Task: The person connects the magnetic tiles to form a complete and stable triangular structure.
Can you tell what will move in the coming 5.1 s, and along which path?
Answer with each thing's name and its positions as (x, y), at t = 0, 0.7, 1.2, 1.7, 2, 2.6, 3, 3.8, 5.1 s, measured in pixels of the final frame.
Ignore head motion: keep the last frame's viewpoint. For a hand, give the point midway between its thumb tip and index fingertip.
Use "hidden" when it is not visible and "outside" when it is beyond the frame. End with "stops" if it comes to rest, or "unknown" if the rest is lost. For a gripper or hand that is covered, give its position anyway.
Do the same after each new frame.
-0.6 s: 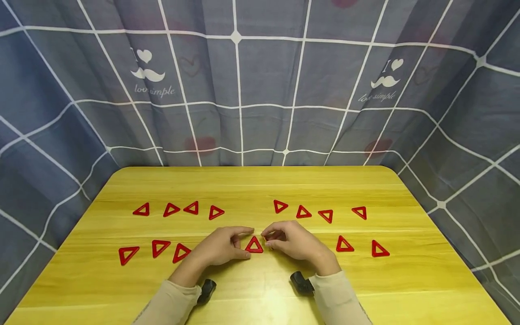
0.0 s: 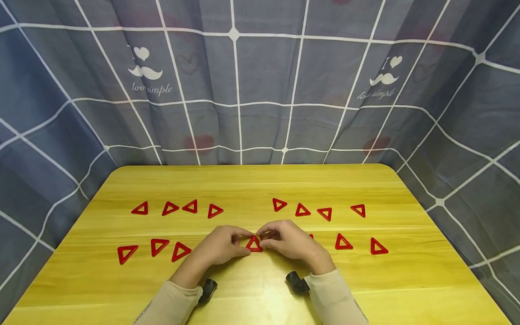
red triangular magnetic tile: (214, 210) (214, 210) (214, 210) (214, 210) (214, 210) (216, 210) (218, 210) (242, 229) (253, 240)
left hand: (251, 245) (251, 246) (241, 236) (216, 213) (215, 212) (215, 214) (217, 213) (243, 233) (250, 243)

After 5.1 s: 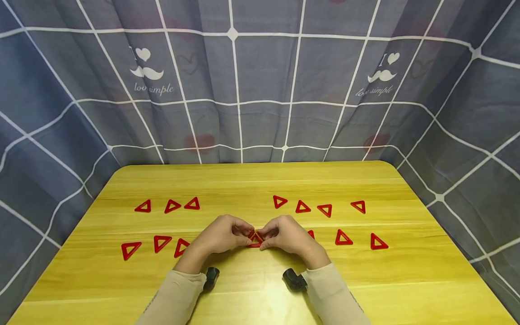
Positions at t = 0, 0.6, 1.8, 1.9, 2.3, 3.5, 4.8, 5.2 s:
red triangular magnetic tile: (310, 235) (310, 235) (310, 235) (310, 235) (310, 235) (307, 235) (285, 233) (277, 235)
right hand: (256, 244) (258, 243) (279, 231) (285, 231) (301, 237) (303, 242) (280, 237) (271, 240)

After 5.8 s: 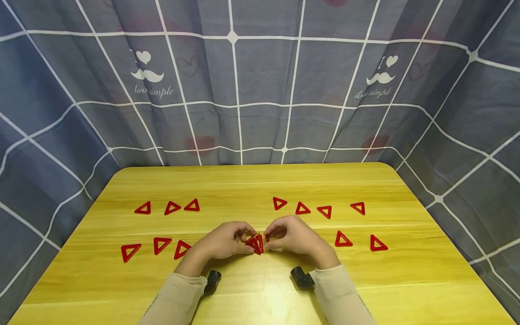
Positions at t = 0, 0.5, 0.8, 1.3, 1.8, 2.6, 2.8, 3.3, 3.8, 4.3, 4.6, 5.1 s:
red triangular magnetic tile: (255, 246) (256, 246) (256, 246) (257, 245) (263, 240) (275, 230) stops
red triangular magnetic tile: (182, 248) (182, 248) (182, 248) (182, 248) (182, 248) (182, 248) (182, 248) (182, 248) (183, 249) (185, 248) (195, 245) (234, 242)
left hand: (252, 246) (253, 246) (252, 247) (253, 247) (252, 246) (221, 234) (207, 239) (183, 249) (179, 253) (181, 252) (190, 248) (230, 243)
right hand: (262, 245) (257, 246) (256, 246) (253, 244) (261, 239) (275, 227) stops

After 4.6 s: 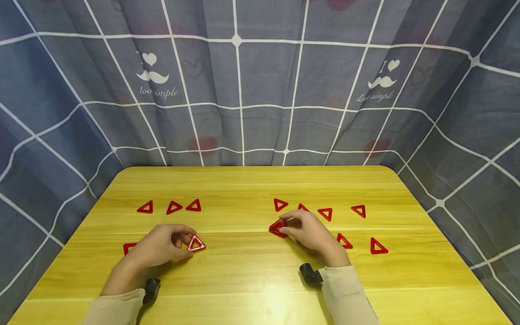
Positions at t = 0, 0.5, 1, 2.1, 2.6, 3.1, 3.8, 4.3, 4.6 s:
red triangular magnetic tile: (196, 244) (235, 241) (256, 250) stops
red triangular magnetic tile: (344, 242) (344, 242) (344, 242) (344, 242) (344, 242) (338, 238) (334, 237) (321, 231) (311, 235)
left hand: (192, 247) (230, 243) (253, 252) stops
right hand: (278, 226) (278, 226) (278, 225) (317, 226) (334, 247) (334, 244) (330, 245) (317, 236) (307, 238)

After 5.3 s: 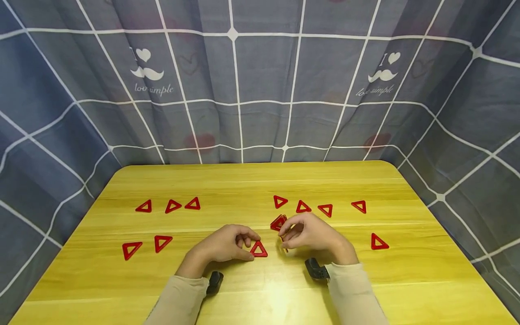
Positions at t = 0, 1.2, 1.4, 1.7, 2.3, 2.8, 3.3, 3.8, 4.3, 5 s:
red triangular magnetic tile: (284, 242) (266, 243) stops
red triangular magnetic tile: (193, 204) (193, 204) (193, 204) (193, 204) (193, 204) (193, 204) (195, 205) (195, 206) (218, 210) (253, 236)
left hand: (255, 252) (255, 252) (254, 253) (254, 253) (229, 227) (196, 206) (194, 206) (193, 208) (216, 215) (253, 242)
right hand: (280, 245) (263, 248) stops

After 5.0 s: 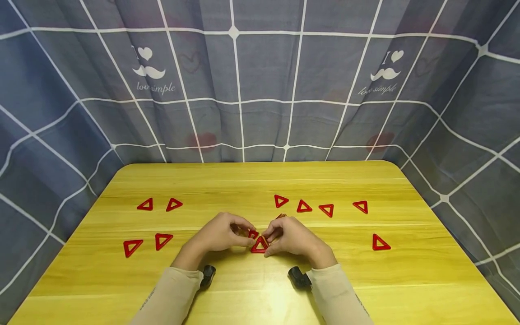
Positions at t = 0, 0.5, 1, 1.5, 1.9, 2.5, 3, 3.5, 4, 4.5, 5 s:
red triangular magnetic tile: (253, 235) (256, 240) (255, 240) (255, 241) (255, 240) (253, 243) stops
red triangular magnetic tile: (327, 209) (327, 209) (327, 209) (327, 209) (327, 209) (327, 209) (327, 209) (327, 209) (325, 209) (323, 210) (302, 226)
right hand: (262, 250) (262, 251) (262, 252) (263, 250) (262, 251) (262, 247) (278, 234) (320, 212) (321, 210) (319, 214) (299, 230)

